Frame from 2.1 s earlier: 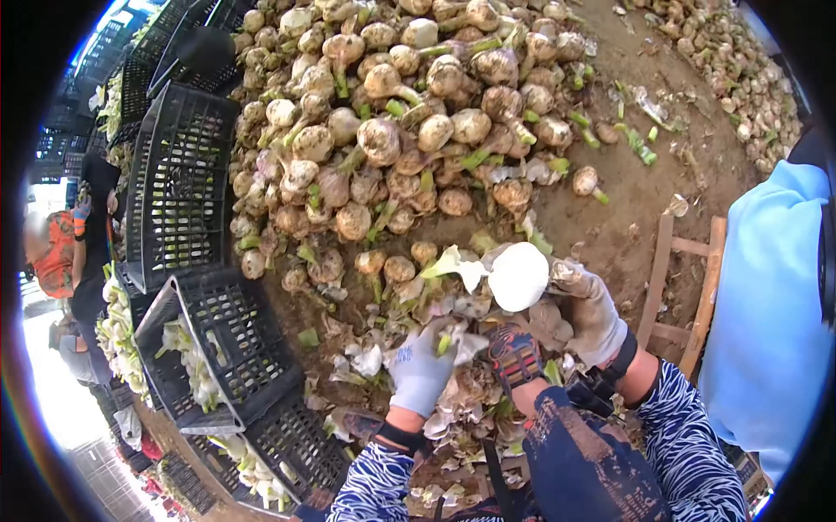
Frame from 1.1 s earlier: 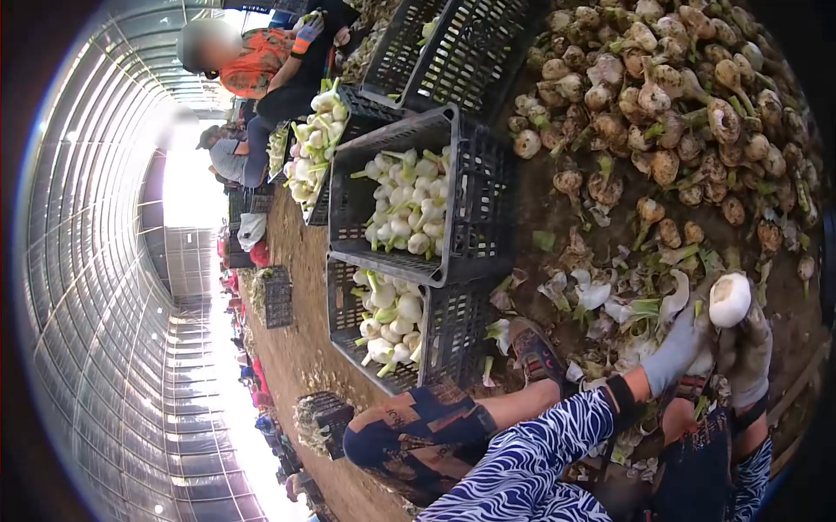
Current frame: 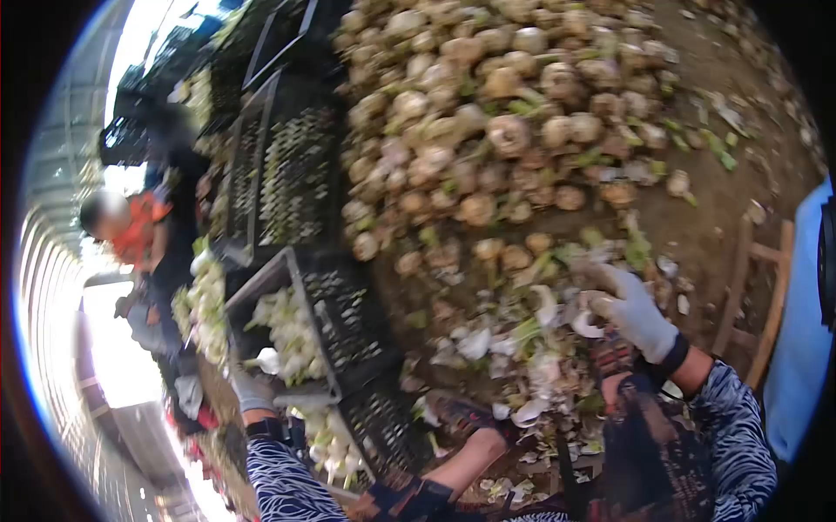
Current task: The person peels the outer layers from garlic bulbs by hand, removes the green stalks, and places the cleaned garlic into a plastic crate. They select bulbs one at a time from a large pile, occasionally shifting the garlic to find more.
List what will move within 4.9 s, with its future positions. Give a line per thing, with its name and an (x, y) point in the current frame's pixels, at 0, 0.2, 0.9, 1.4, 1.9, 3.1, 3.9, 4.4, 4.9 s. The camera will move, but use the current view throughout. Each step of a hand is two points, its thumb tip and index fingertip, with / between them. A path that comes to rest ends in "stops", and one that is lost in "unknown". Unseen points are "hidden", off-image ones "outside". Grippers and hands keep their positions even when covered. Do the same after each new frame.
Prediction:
garlic bulb with long green stalk: hidden hidden (435, 274) (572, 289) (579, 294) outside outside outside outside
heap of garlic peels: (529, 352) (529, 352) (505, 373) (515, 385) stops
left hand: (232, 347)/(249, 342) (261, 278)/(257, 274) (455, 270)/(439, 267) (589, 299)/(566, 264) (595, 295)/(577, 268) unknown
right hand: (593, 300)/(576, 271) (610, 285)/(597, 262) (529, 403)/(508, 377) (586, 280)/(582, 265) (608, 290)/(588, 276) unknown

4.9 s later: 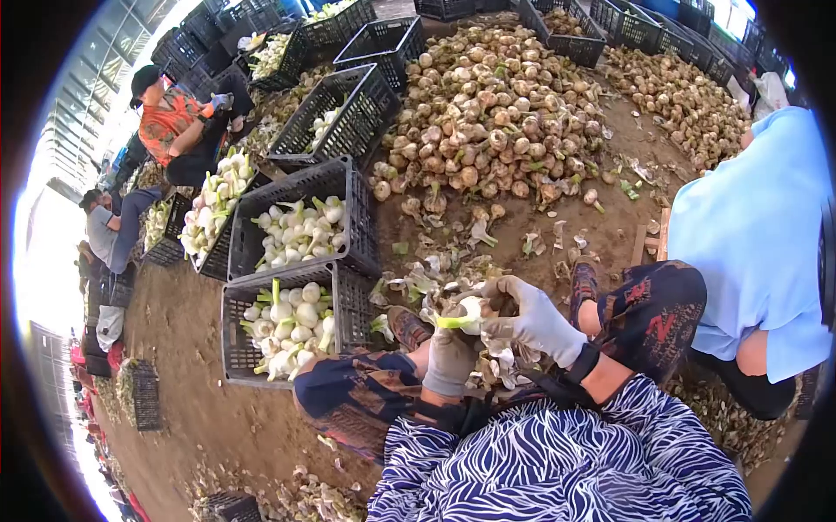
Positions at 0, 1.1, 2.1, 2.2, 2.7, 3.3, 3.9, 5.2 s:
garlic bulb with long green stalk: (473, 315) (512, 337) hidden hidden hidden hidden hidden hidden
small garlic bulb: (479, 214) (479, 214) (479, 214) (479, 214) (479, 213) (484, 242) (491, 291) (486, 317)
left hand: (452, 305)/(475, 292) (520, 345)/(496, 285) (428, 287)/(424, 285) (434, 288)/(432, 287) (455, 298)/(457, 294) (461, 294)/(458, 290) (496, 313)/(470, 280) (496, 320)/(482, 290)
right hand: (482, 323)/(484, 297) (523, 240)/(523, 240) (454, 214)/(463, 203) (472, 230)/(473, 217) (472, 220)/(471, 211) (494, 349)/(496, 334) (482, 287)/(479, 291) (503, 309)/(495, 304)

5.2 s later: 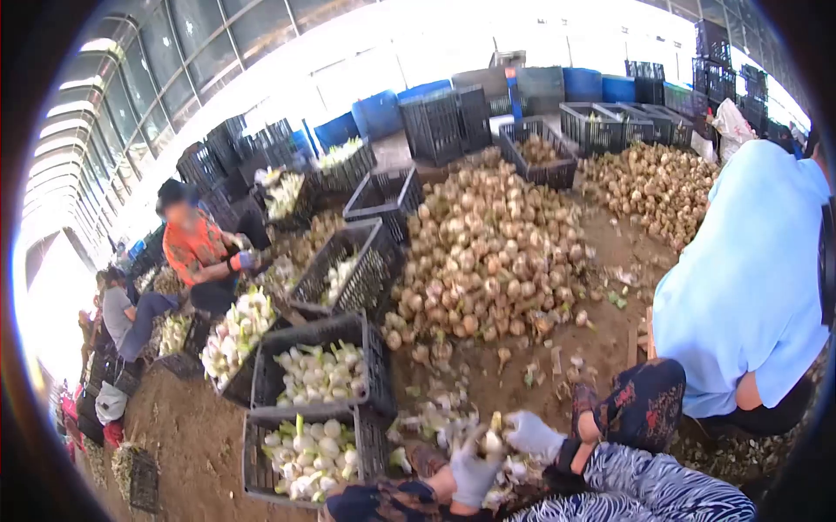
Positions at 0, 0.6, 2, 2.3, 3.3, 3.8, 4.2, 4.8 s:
small garlic bulb: (492, 442) (472, 440) hidden hidden (487, 455) (490, 454) (492, 454) (484, 460)
small garlic bulb with thin stalk: (504, 354) (504, 354) (477, 396) (464, 425) (476, 434) (481, 443) (486, 424) (485, 438)
left hand: (499, 443)/(484, 421) (448, 432)/(459, 420) (468, 415)/(450, 408) (457, 425)/(447, 413) (462, 421)/(489, 419) (489, 434)/(483, 427) (479, 429)/(477, 424) (467, 435)/(488, 429)
right hand: (505, 434)/(498, 431) (485, 452)/(476, 448) (472, 378)/(470, 381) (458, 412)/(452, 415) (500, 424)/(492, 418) (498, 437)/(490, 424) (503, 426)/(503, 418) (504, 434)/(492, 431)

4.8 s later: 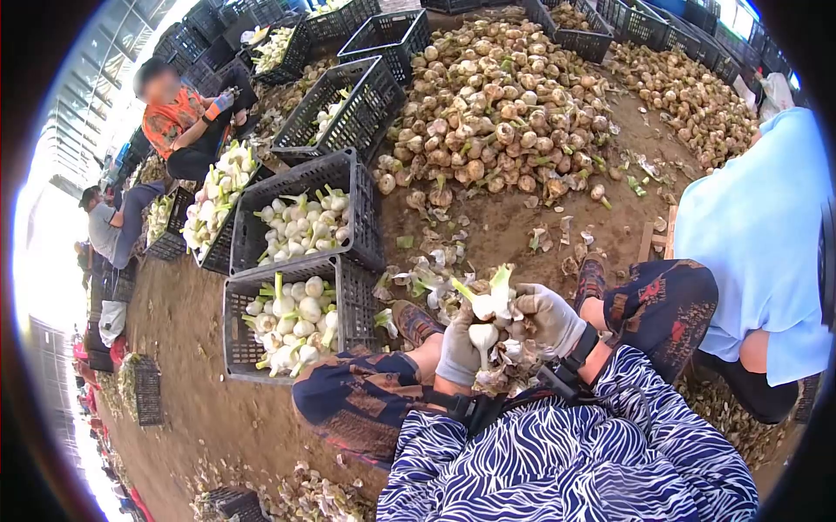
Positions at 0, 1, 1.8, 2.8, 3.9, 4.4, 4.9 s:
small garlic bulb: (483, 335) (480, 336) (469, 337) (462, 340) hidden hidden hidden
small garlic bulb with thin stalk: (485, 307) (474, 309) (461, 312) (461, 316) hidden hidden hidden
heap of garlic peels: (470, 320) (470, 320) (470, 320) (470, 320) (481, 330) (475, 322) (491, 311)
left hand: (466, 300)/(491, 296) (451, 294)/(481, 289) (440, 299)/(465, 294) (436, 302)/(461, 301) (301, 242)/(319, 238) (217, 333)/(229, 325) (430, 270)/(414, 261)
right hand: (512, 306)/(497, 300) (510, 302)/(496, 269) (488, 306)/(476, 278) (481, 323)/(476, 299) (523, 335)/(534, 322) (493, 329)/(501, 311) (576, 252)/(582, 252)

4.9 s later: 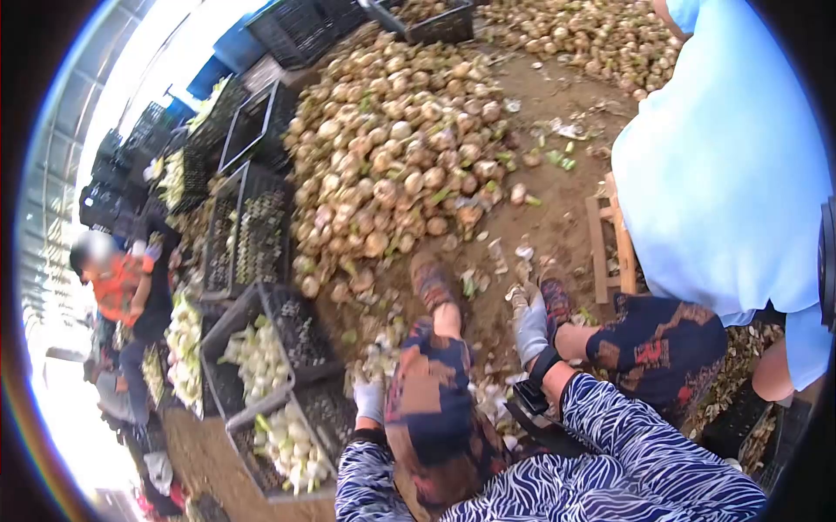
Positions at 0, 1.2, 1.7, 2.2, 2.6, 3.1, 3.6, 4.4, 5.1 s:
garlic bulb with pale green stalk: hidden hidden hidden hidden (449, 467) (423, 414) (383, 359) (395, 384) (414, 418)
left hand: (377, 367)/(362, 361) (456, 317)/(441, 306) (443, 358)/(429, 343) unknown
right hand: (513, 292)/(522, 283) (513, 151)/(527, 148) (462, 223)/(469, 213) unknown

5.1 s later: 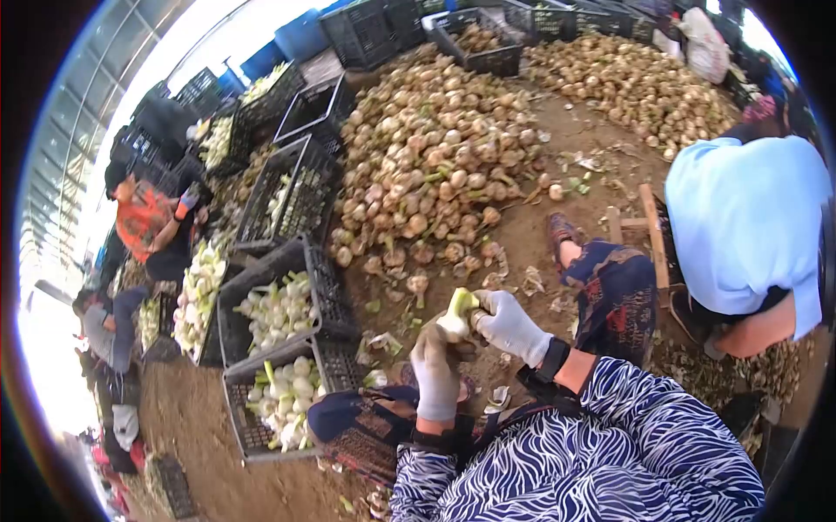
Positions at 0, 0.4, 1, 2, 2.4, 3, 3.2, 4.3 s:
garlic bulb with pale green stalk: (453, 326) (440, 334) (433, 364) (436, 360) (476, 362) hidden hidden hidden
brown garlic bulb with thick stalk: hidden (462, 298) (462, 298) (462, 298) (462, 298) (462, 298) (459, 292) (457, 354)
left hand: (433, 327)/(450, 319) (423, 333)/(431, 320) (400, 358)/(442, 348) (431, 359)/(440, 342) (488, 368)/(452, 331) (354, 279)/(363, 272) (465, 294)/(456, 275) (482, 355)/(439, 326)
right hand: (468, 315)/(459, 312) (463, 342)/(452, 329) (487, 337)/(485, 314) (451, 342)/(449, 339) (480, 292)/(482, 285) (497, 224)/(487, 195) (493, 213)/(489, 179) (469, 340)/(458, 338)

